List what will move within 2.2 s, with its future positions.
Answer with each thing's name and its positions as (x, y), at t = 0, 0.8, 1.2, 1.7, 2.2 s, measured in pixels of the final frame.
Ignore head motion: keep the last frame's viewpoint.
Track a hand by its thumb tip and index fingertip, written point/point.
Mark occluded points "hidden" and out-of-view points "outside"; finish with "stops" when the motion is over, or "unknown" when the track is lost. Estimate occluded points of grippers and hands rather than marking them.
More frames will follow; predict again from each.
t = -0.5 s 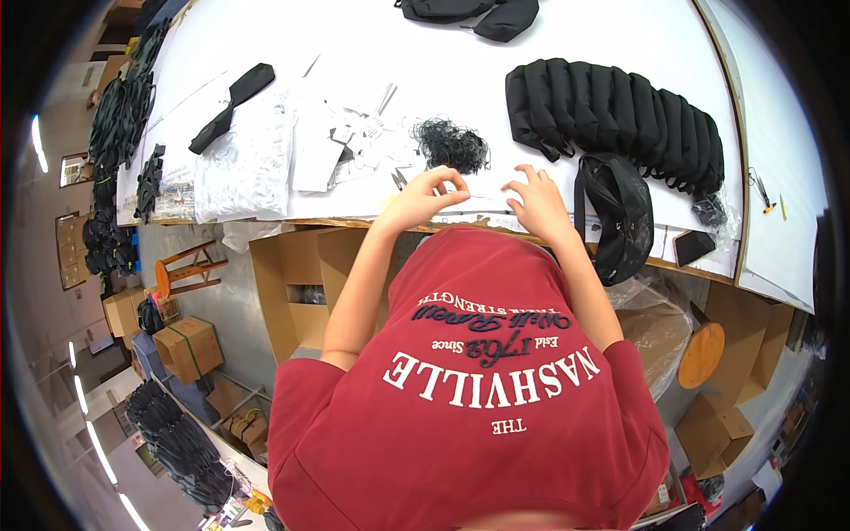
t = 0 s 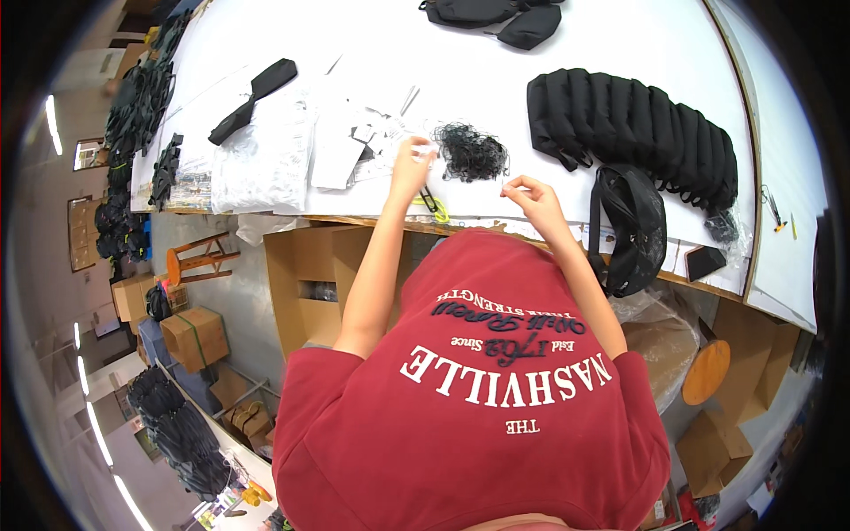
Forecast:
black and white hang tag card: hidden (341, 146) (348, 149) (449, 252) (459, 228)
thin black tag string: (505, 189) (515, 189) (514, 196) (506, 202) (483, 213)
left hand: (434, 154)/(425, 144) (343, 156)/(334, 161) (342, 145)/(338, 144) (447, 244)/(455, 230) (454, 222)/(461, 209)
right hand: (502, 190)/(501, 196) (516, 191)/(516, 195) (514, 197)/(513, 200) (507, 202)/(507, 206) (487, 215)/(491, 216)

